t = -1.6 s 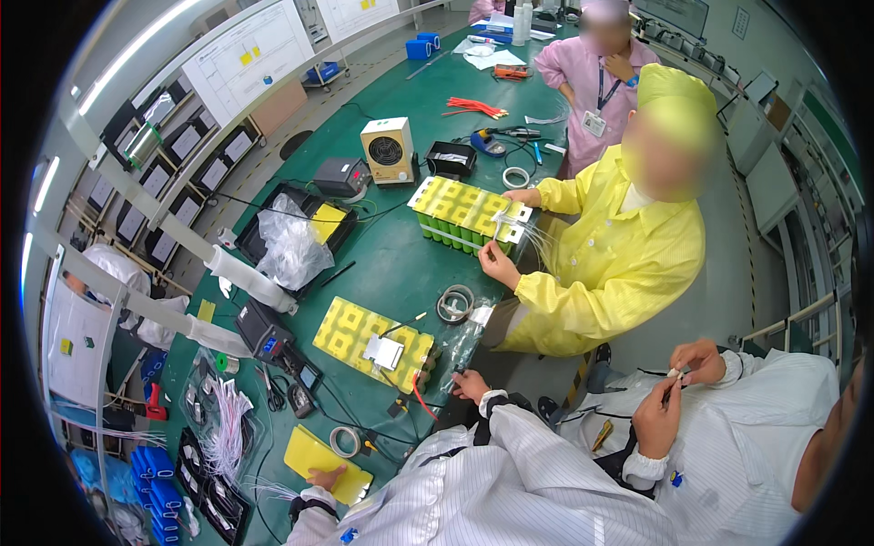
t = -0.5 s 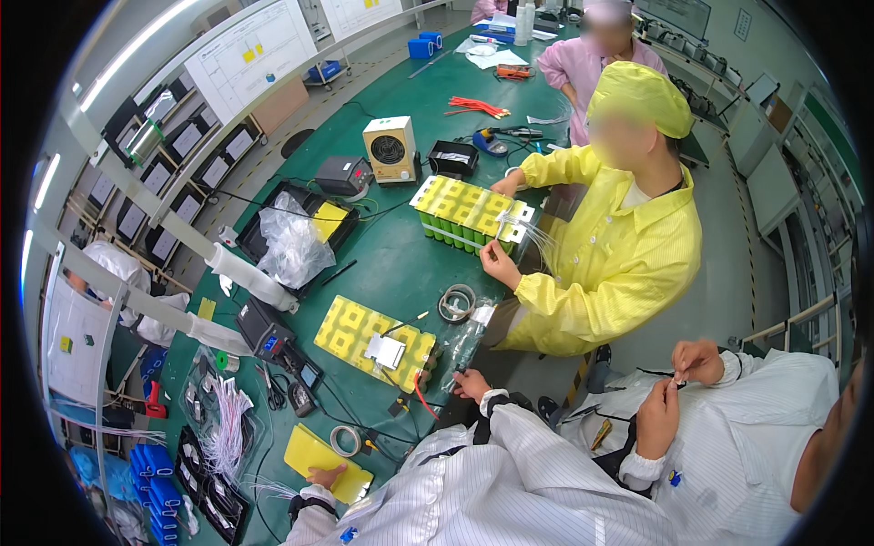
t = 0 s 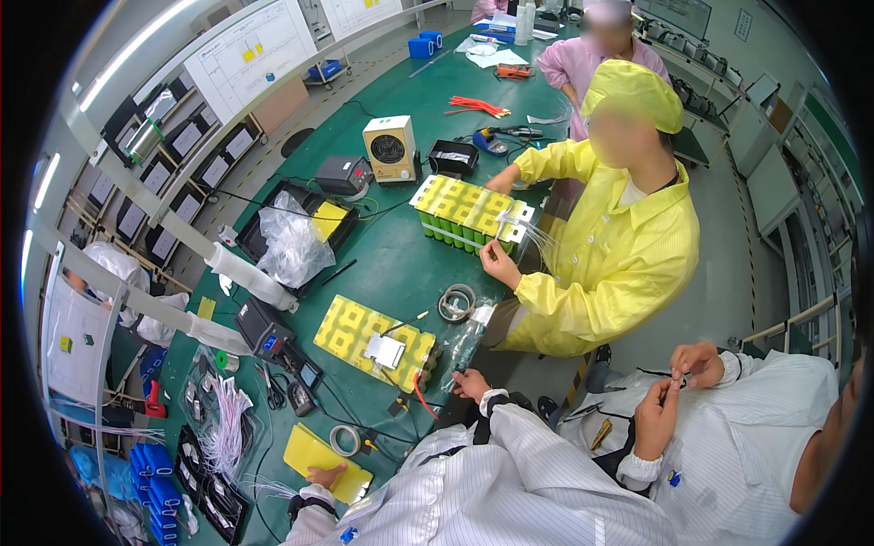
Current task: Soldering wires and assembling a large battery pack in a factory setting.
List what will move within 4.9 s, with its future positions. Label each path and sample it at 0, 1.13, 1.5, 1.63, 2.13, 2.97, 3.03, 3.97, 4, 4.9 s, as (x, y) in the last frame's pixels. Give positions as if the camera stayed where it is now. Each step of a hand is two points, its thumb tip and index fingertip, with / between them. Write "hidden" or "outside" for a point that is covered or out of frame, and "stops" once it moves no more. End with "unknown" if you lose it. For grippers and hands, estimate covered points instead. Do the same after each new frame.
left hand: (344, 467)/(306, 470) (344, 467)/(309, 471) (344, 467)/(307, 470) (344, 467)/(307, 472) (346, 467)/(308, 470) (345, 468)/(312, 471) (346, 468)/(311, 471) (358, 463)/(316, 468) (358, 462)/(317, 468) (367, 424)/(353, 418)
right hand: (453, 373)/(455, 379) (454, 373)/(457, 378) (453, 374)/(457, 379) (454, 373)/(458, 379) (460, 370)/(469, 368) (434, 331)/(427, 333) (435, 331)/(428, 333) (438, 321)/(438, 324) (439, 321)/(439, 322) (440, 318)/(435, 312)

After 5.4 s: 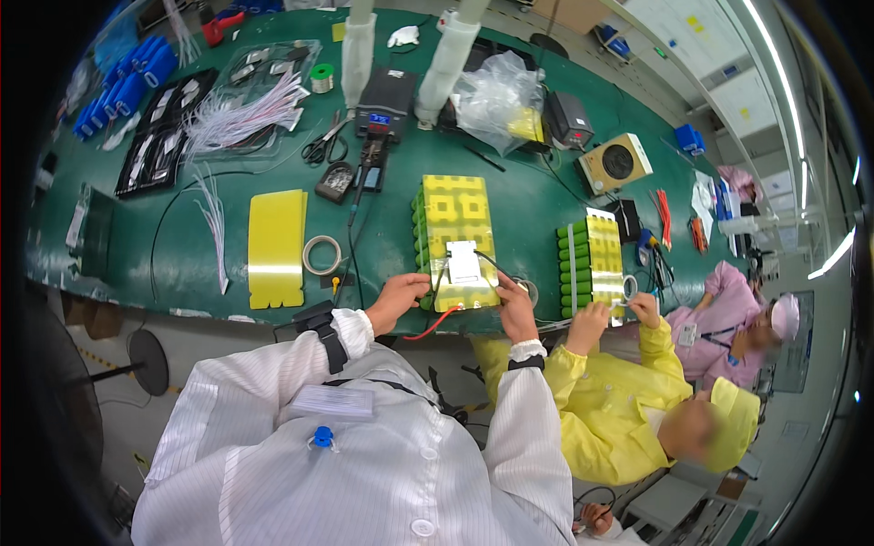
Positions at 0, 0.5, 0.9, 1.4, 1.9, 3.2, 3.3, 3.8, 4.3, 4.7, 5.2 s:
left hand: (426, 285)/(430, 281) (424, 283)/(427, 276) (424, 283)/(424, 274) (421, 287)/(420, 274) (425, 315)/(422, 302) (272, 373)/(275, 375) (262, 393)/(266, 396) (293, 426)/(291, 426) (284, 406)/(286, 404) (274, 324)/(247, 295) (280, 279)/(252, 282)
right hand: (500, 287)/(495, 274) (497, 288)/(493, 271) (495, 287)/(491, 270) (604, 312)/(596, 299) (499, 283)/(490, 275) (390, 370)/(386, 364) (387, 374)/(382, 369) (379, 328)/(374, 324) (424, 320)/(420, 320) (459, 344)/(457, 352) (352, 323)/(347, 319)

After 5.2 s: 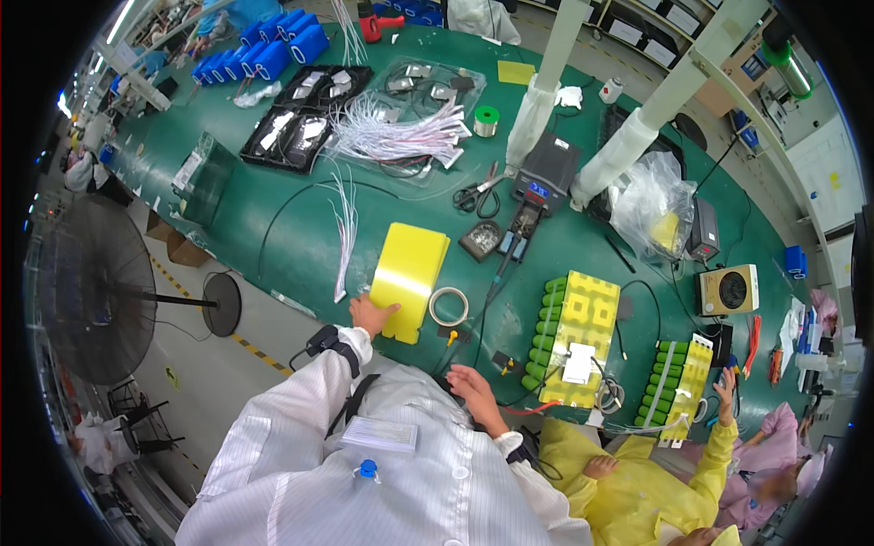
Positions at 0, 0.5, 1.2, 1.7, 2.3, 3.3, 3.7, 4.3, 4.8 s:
left hand: (398, 308)/(368, 298) (384, 305)/(384, 300) (384, 295)/(387, 295) (382, 303)/(375, 303) (386, 307)/(383, 308) stops
right hand: (458, 380)/(453, 372) (396, 328)/(413, 329) (395, 317)/(405, 323) (389, 308)/(408, 306) (399, 316)/(410, 316) (404, 315)/(406, 314) stops

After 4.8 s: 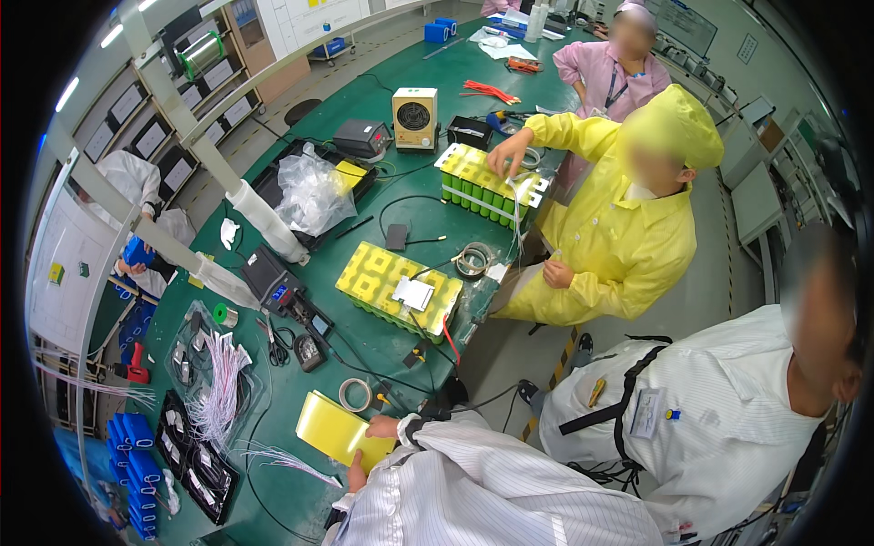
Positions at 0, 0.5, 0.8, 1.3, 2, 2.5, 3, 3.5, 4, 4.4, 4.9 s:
stack of yellow insulation sheets: (341, 430) (342, 429) (342, 433) (343, 432) (340, 434) (346, 428) (355, 407) (343, 433) stops
right hand: (368, 435)/(369, 434) (368, 435)/(372, 433) (367, 441)/(372, 435) (557, 408)/(556, 406) (610, 386)/(599, 374) (590, 374)/(583, 377) (370, 438)/(374, 427) (379, 454)/(379, 444) (390, 452)/(385, 431) (390, 451)/(392, 437) (385, 453)/(394, 441)

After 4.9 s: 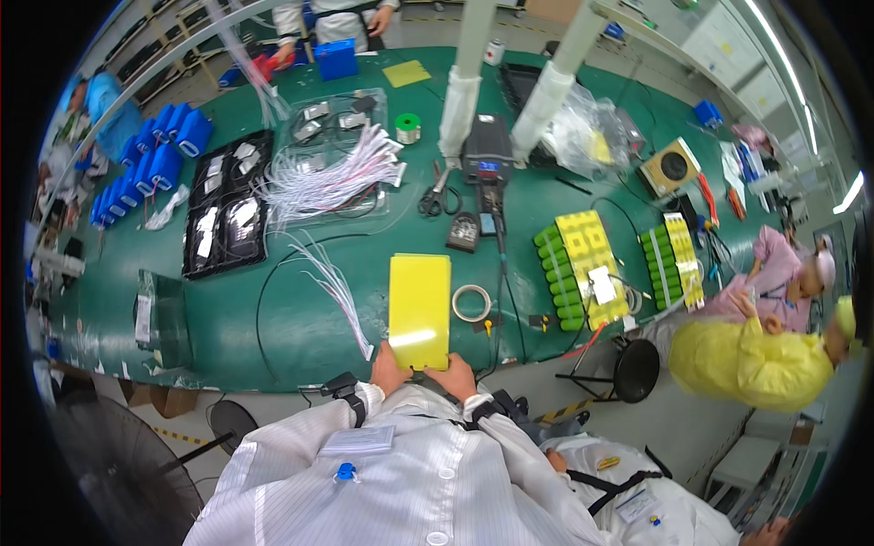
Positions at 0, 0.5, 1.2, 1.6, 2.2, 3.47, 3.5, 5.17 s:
stack of yellow insulation sheets: (419, 311) (428, 314) (409, 303) (414, 301) (611, 285) (626, 242) stops
small white wire harness with connector: (339, 293) (339, 293) (339, 293) (339, 293) (340, 293) (305, 294) stops
left hand: (414, 369)/(393, 349) (434, 380)/(422, 349) (389, 271)/(373, 258) (390, 268)/(391, 255) (375, 353)/(366, 338) (402, 403)/(389, 396) (407, 392)/(394, 382) (423, 361)/(409, 343)
right hand: (433, 366)/(447, 363) (447, 340)/(451, 329) (440, 346)/(444, 335) (438, 338)/(449, 328) (607, 322)/(610, 312) (628, 260)/(632, 258) (625, 260)/(631, 258) (625, 333)/(621, 330)

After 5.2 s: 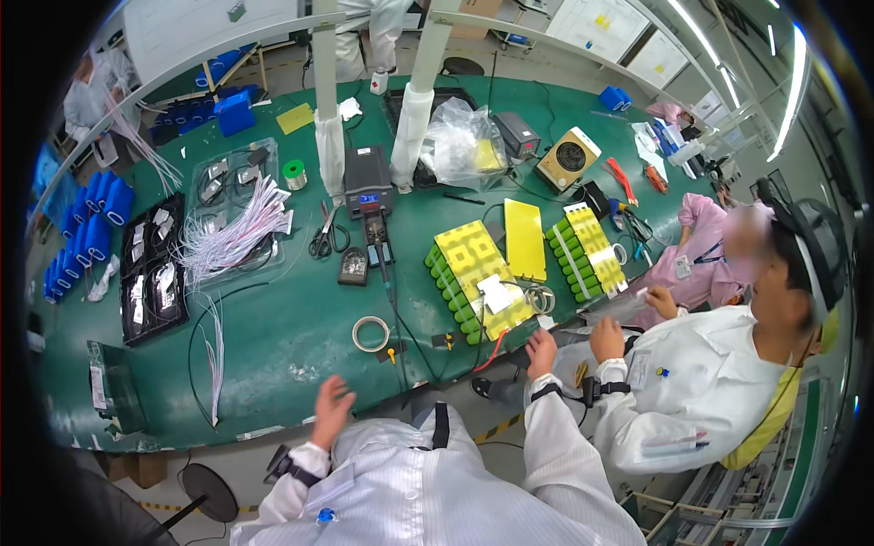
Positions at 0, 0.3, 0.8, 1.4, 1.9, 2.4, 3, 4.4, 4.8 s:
yellow-topped battery pack with circuit board and red lead: (479, 280) (479, 280) (479, 281) (494, 282) (499, 304) (481, 308) (502, 336) (423, 430) (345, 420)
left hand: (336, 397)/(321, 382) (418, 311)/(415, 310) (432, 233)/(437, 240) (455, 216)/(427, 231) (465, 244)/(432, 257) (459, 245)/(458, 266) (462, 280)/(454, 297) (367, 359)/(367, 376) (322, 342)/(322, 362)
right hand: (541, 331)/(538, 328) (534, 302)/(526, 298) (509, 356)/(505, 355) (623, 346)/(626, 341) (590, 354)/(584, 344) (534, 355)/(520, 344) (612, 367)/(607, 352) (575, 414)/(563, 401) (401, 447)/(398, 442)

